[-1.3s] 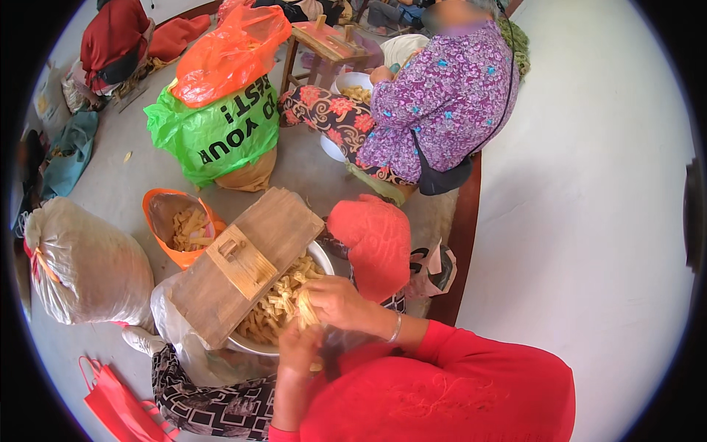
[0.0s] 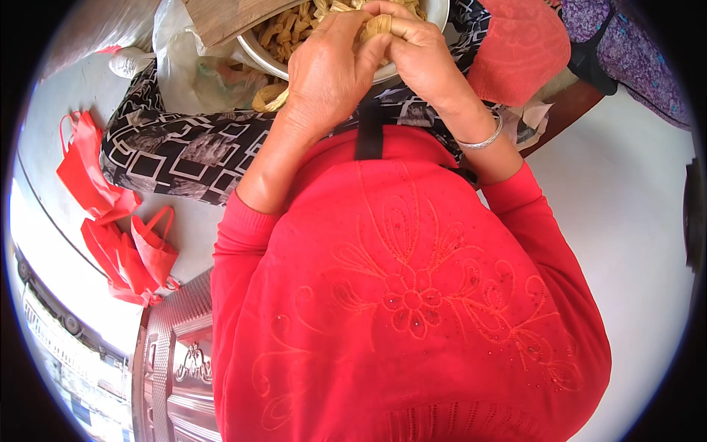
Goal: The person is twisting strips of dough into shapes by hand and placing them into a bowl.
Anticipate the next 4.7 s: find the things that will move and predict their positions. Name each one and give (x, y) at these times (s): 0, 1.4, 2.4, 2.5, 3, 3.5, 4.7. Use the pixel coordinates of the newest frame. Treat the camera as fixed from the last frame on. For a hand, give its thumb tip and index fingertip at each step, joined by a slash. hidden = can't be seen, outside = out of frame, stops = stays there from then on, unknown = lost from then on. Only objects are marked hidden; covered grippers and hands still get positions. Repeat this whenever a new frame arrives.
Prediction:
pale yellow dough strip: (376, 27) (364, 43) (352, 1) outside outside outside (314, 33)
left hand: (377, 38)/(369, 17) (357, 55)/(355, 59) (335, 10)/(340, 21) outside outside outside (334, 33)/(329, 24)
right hand: (369, 34)/(359, 30) (377, 57)/(379, 42) outside outside outside outside (344, 31)/(331, 25)

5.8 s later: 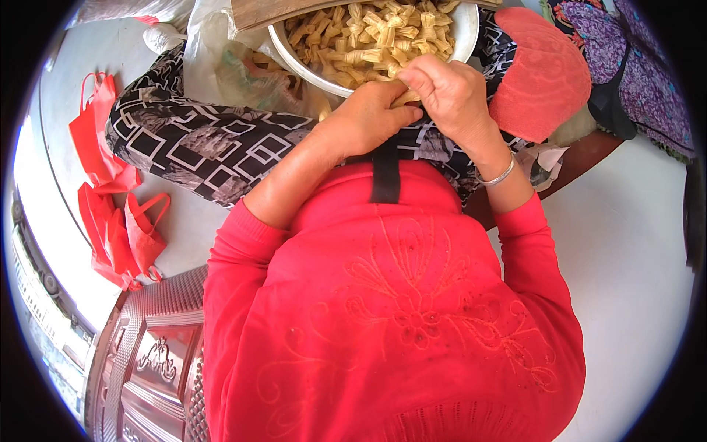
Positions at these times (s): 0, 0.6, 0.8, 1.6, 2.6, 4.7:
pale yellow dough strip: (407, 97) (427, 36) (421, 41) (409, 73) (422, 63) (355, 71)
left hand: (413, 111)/(404, 112) (436, 72)/(439, 48) (425, 73)/(435, 59) (420, 91)/(420, 55) (399, 78)/(390, 69) (330, 92)/(337, 113)
right hand: (402, 71)/(417, 72) (426, 29)/(412, 10) (418, 34)/(411, 12) (400, 78)/(387, 69) (438, 77)/(446, 74) (420, 76)/(429, 42)

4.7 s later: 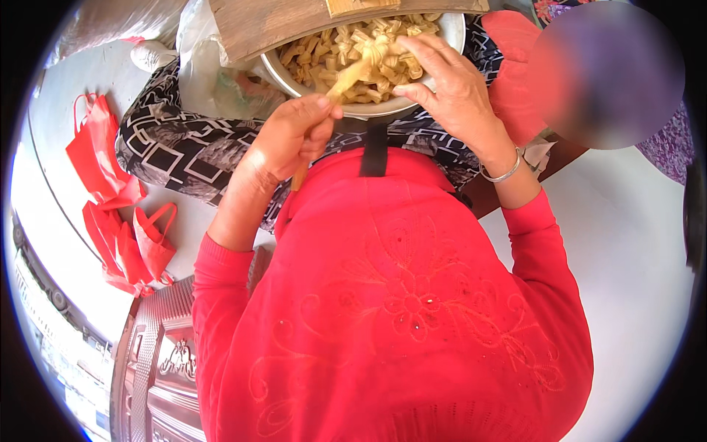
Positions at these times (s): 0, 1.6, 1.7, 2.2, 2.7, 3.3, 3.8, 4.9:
pale yellow dough strip: (347, 81) (296, 96) (305, 95) (341, 84) (330, 85) (337, 74) (358, 69) (360, 90)
left hand: (327, 101)/(334, 119) (291, 101)/(285, 100) (305, 95)/(296, 96) (341, 90)/(337, 91) (331, 92)/(331, 85) (318, 86)/(321, 64) (331, 70)/(332, 63) (358, 97)/(356, 109)
right hand: (404, 81)/(409, 50) (311, 107)/(310, 95) (333, 88)/(326, 81) (352, 58)/(346, 55) (338, 90)/(329, 73) (337, 87)/(340, 76) (377, 61)/(345, 59) (374, 113)/(375, 89)

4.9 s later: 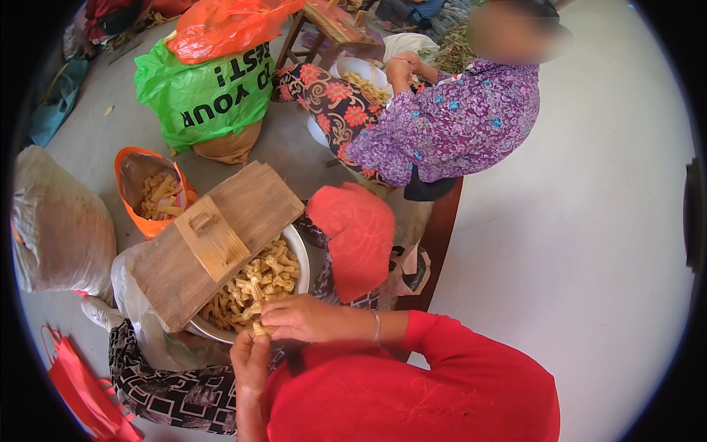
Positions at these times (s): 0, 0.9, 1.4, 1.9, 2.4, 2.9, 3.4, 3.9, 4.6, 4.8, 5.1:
pale yellow dough strip: (261, 328) (276, 334) (261, 317) (259, 324) (275, 328) (270, 326) (266, 330) (262, 309) (223, 248) (223, 248) (208, 261)
left hand: (262, 333)/(265, 340) (266, 340)/(270, 360) (247, 333)/(256, 346) (259, 330)/(263, 335) (273, 342)/(269, 343) (264, 340)/(269, 352) (261, 334)/(249, 318) (249, 317)/(249, 313) (207, 254)/(211, 256) (207, 252)/(211, 255) (199, 256)/(202, 256)
right hand: (276, 339)/(268, 325) (293, 343)/(298, 332) (284, 315)/(276, 306) (268, 329)/(253, 317) (279, 338)/(269, 331) (283, 328)/(278, 327) (279, 327)/(284, 325) (275, 310)/(270, 305) (237, 244)/(234, 238) (236, 243)/(233, 238) (249, 246)/(247, 240)

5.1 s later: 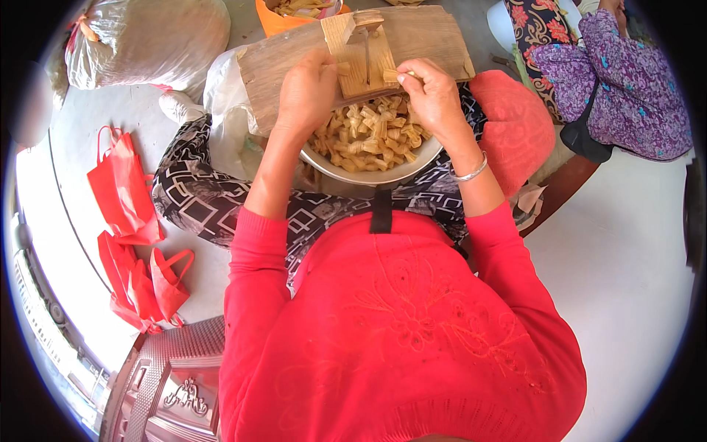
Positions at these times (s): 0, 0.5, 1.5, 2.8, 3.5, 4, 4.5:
pale yellow dough strip: (342, 69) (338, 125) hidden hidden hidden hidden hidden
long pale yellow dough strip: hidden hidden hidden (393, 182) (300, 220) (413, 208) (439, 102)
left hand: (334, 59)/(335, 63) (319, 109)/(342, 104) (285, 163)/(283, 148) (367, 177)/(363, 174) (409, 208)/(422, 163) (410, 135)/(400, 141) (441, 129)/(442, 113)
right hand: (402, 73)/(402, 66) (425, 104)/(403, 99) (351, 162)/(339, 130) (423, 209)/(425, 199) (422, 182)/(438, 184) (421, 229)/(407, 226) (427, 98)/(422, 81)

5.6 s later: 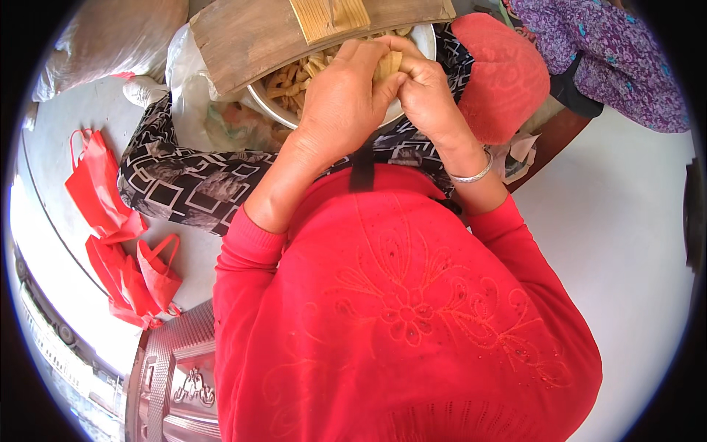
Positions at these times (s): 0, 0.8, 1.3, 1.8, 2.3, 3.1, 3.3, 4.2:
long pale yellow dough strip: (388, 66) (364, 72) (375, 70) (384, 76) (383, 73) (334, 11) (333, 7) (335, 56)
left hand: (392, 73)/(385, 50) (346, 94)/(347, 84) (363, 77)/(358, 76) (362, 84)/(360, 89) (361, 80)/(360, 82) (311, 8)/(317, 14) (310, 4)/(314, 10) (345, 59)/(349, 60)
right hand: (381, 78)/(376, 80) (411, 40)/(400, 21) (376, 71)/(370, 72) (391, 84)/(402, 83) (403, 59)/(389, 55) (360, 3)/(353, 5) outside/(351, 1) (373, 72)/(363, 50)

